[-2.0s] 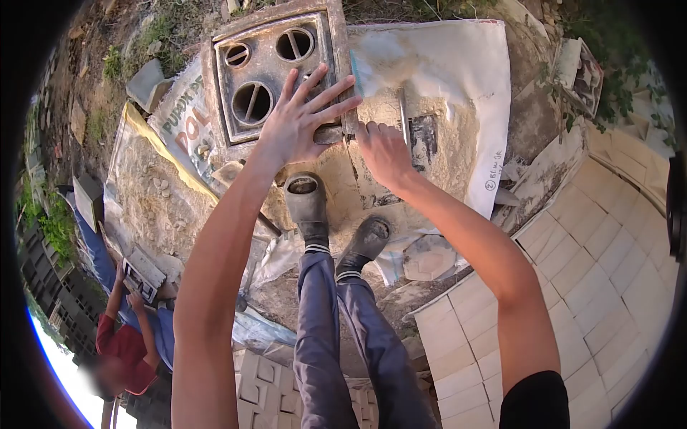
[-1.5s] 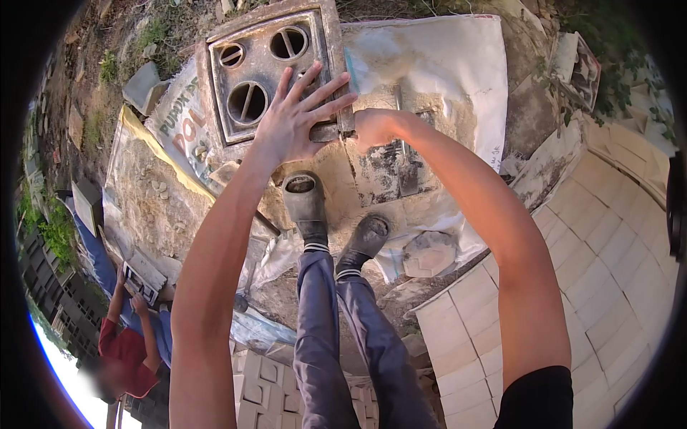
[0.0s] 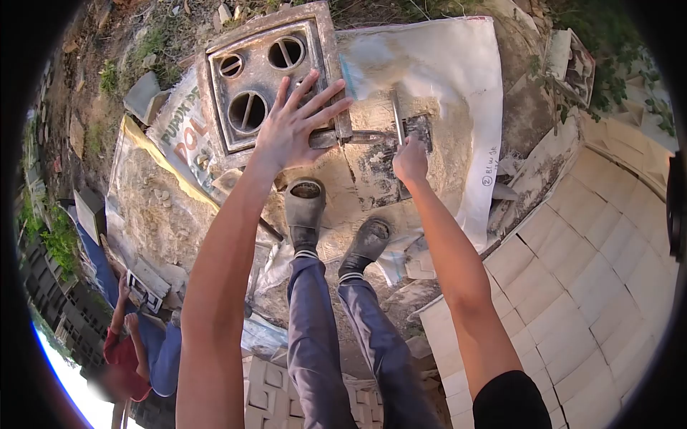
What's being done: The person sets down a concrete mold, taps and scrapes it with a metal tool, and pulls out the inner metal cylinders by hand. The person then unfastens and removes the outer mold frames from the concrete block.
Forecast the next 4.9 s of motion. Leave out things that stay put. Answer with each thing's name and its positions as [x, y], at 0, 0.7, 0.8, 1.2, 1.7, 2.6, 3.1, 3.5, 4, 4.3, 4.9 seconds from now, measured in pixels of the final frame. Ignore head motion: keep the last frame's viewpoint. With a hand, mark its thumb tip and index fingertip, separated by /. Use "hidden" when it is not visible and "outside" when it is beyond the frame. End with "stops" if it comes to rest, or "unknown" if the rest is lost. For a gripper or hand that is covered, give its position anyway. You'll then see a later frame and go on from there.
metal scraper with flat blade and tubular handle: [403, 143] [413, 175] [408, 188] [322, 183] [251, 168] [416, 163] [387, 198] [377, 211] [418, 222] [431, 222] [429, 215]
left hand: [332, 148]/[352, 99] [324, 150]/[311, 93] [308, 161]/[294, 112] [288, 146]/[251, 94] [291, 154]/[257, 101] [337, 148]/[326, 109] [333, 148]/[328, 96] [334, 143]/[328, 93] [355, 149]/[357, 149] [351, 128]/[352, 129] [356, 126]/[354, 132]
right hand: [396, 141]/[403, 138] [413, 179]/[420, 178] [411, 191]/[415, 185] [354, 182]/[360, 158] [324, 180]/[325, 136] [405, 157]/[406, 161] [370, 187]/[378, 191] [363, 185]/[369, 192] [403, 192]/[395, 199] stops

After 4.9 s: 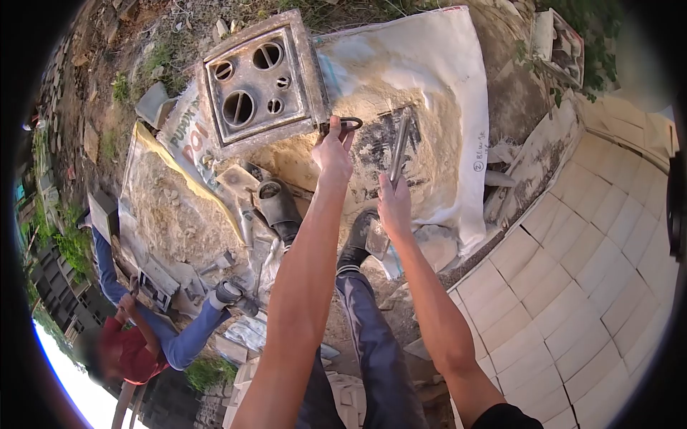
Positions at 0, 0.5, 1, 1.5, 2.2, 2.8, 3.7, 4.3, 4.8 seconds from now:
metal scraper with flat blade and tubular handle: [393, 182] [389, 180] [376, 146] [300, 126] [265, 111] [236, 148] [384, 145] [370, 128] [370, 128]
left hand: [334, 115]/[334, 122] [334, 116]/[336, 123] [331, 125]/[336, 132] [263, 120]/[243, 108] [259, 122]/[239, 108] [257, 99]/[269, 104] [314, 139]/[290, 78] [310, 134]/[308, 76] [312, 135]/[306, 76]
right hand: [382, 177]/[382, 185] [378, 174]/[380, 185] [375, 137]/[370, 148] [293, 127]/[303, 109] [267, 112]/[286, 104] [256, 184]/[235, 157] [379, 154]/[388, 162] [340, 132]/[348, 121] [332, 138]/[327, 125]

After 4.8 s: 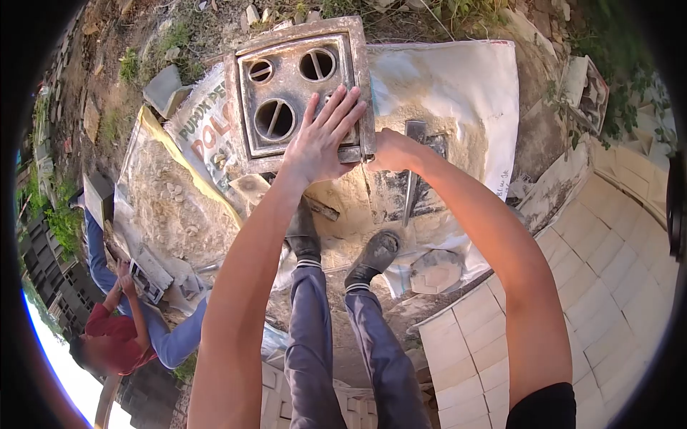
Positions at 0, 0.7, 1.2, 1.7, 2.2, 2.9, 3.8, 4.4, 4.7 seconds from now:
metal scraper with flat blade and tubular handle: [412, 174] [413, 173] [412, 231] [408, 230] [412, 237] [428, 165] [416, 92] [407, 73] [402, 77]
right hand: [372, 165]/[366, 149] [412, 178]/[405, 176] [406, 235]/[412, 235] [403, 233]/[408, 234] [409, 216]/[398, 225] [442, 134]/[411, 128] [396, 84]/[420, 80] [385, 43]/[403, 77] [383, 48]/[396, 81]

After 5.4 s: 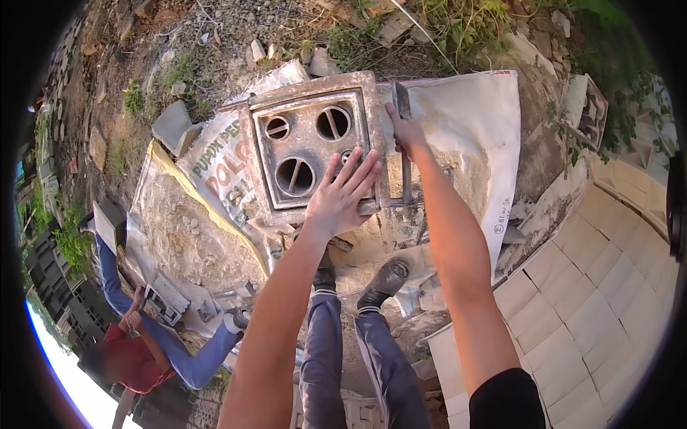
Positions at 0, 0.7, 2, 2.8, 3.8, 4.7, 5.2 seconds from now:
metal scraper with flat blade and tubular handle: [405, 143] [379, 208] [347, 169] [343, 181] [335, 205] [339, 207] [342, 234]
left hand: [371, 215]/[374, 162] [323, 210]/[294, 175] [310, 207]/[284, 171] [301, 208]/[273, 179] [272, 178]/[269, 174] [272, 175]/[258, 170] [286, 189]/[289, 166]
right hand: [386, 106]/[390, 131] [356, 205]/[370, 199] [320, 170]/[342, 162] [324, 186]/[342, 185] [319, 189]/[332, 194] [319, 193]/[330, 195] [326, 217]/[337, 220]

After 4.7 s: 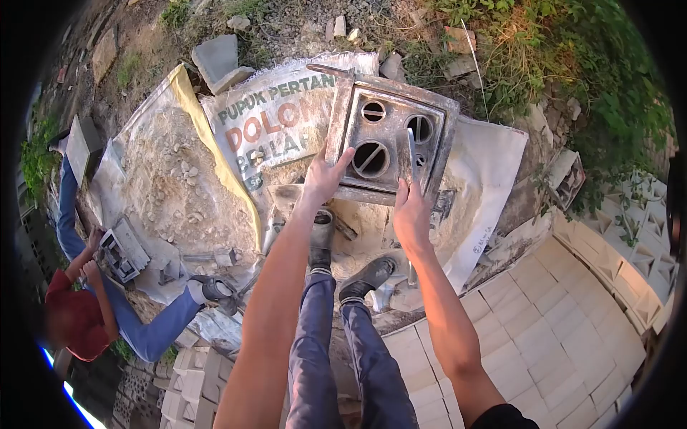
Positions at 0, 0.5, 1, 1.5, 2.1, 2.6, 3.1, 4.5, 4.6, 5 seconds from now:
metal scraper with flat blade and tubular handle: [412, 198] [406, 221] [441, 208] [445, 219] [434, 194] [418, 167] [416, 167] [421, 193] [422, 193] [412, 165]
left hand: [352, 151]/[320, 140] [341, 166]/[352, 147] [331, 162]/[339, 139] [350, 164]/[336, 144] [348, 168]/[334, 149] [330, 165]/[351, 145] [353, 158]/[328, 156] [335, 162]/[340, 145] [333, 158]/[337, 141] [352, 162]/[325, 153]
right hand: [400, 182]/[402, 186] [400, 204]/[402, 209] [430, 204]/[436, 205] [438, 215]/[444, 219] [422, 190]/[429, 193] [408, 156]/[412, 166] [398, 159]/[412, 166] [417, 188]/[417, 193] [417, 185]/[418, 192] [404, 159]/[408, 169]

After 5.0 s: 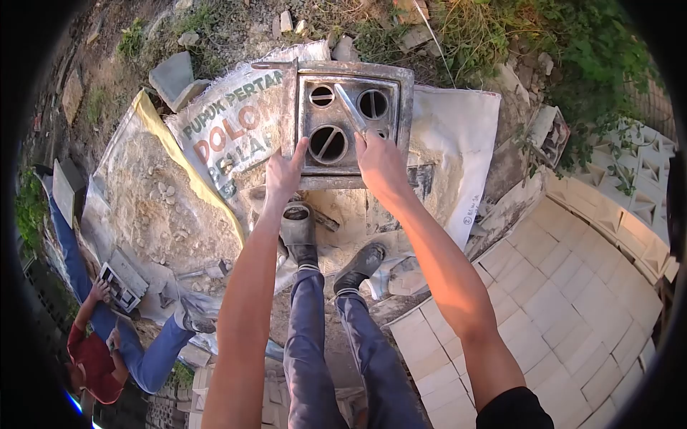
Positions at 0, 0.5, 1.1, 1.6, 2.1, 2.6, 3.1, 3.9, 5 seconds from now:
metal scraper with flat blade and tubular handle: [369, 142] [383, 164] [364, 217] [375, 165] [385, 136] [390, 141] [392, 165] [426, 191] [426, 191]
left hand: [312, 151]/[286, 148] [320, 156]/[288, 141] [306, 147]/[282, 152] [305, 140]/[283, 153] [290, 137]/[292, 151] [287, 143]/[283, 140] [291, 137]/[280, 141] [402, 163]/[403, 128] [399, 162]/[401, 125]
right hand: [358, 136]/[366, 146] [372, 156]/[376, 162] [357, 197]/[356, 210] [363, 161]/[370, 170] [350, 130]/[367, 132] [372, 141]/[383, 152] [386, 162]/[387, 168] [413, 170]/[411, 165] [391, 193]/[394, 187]

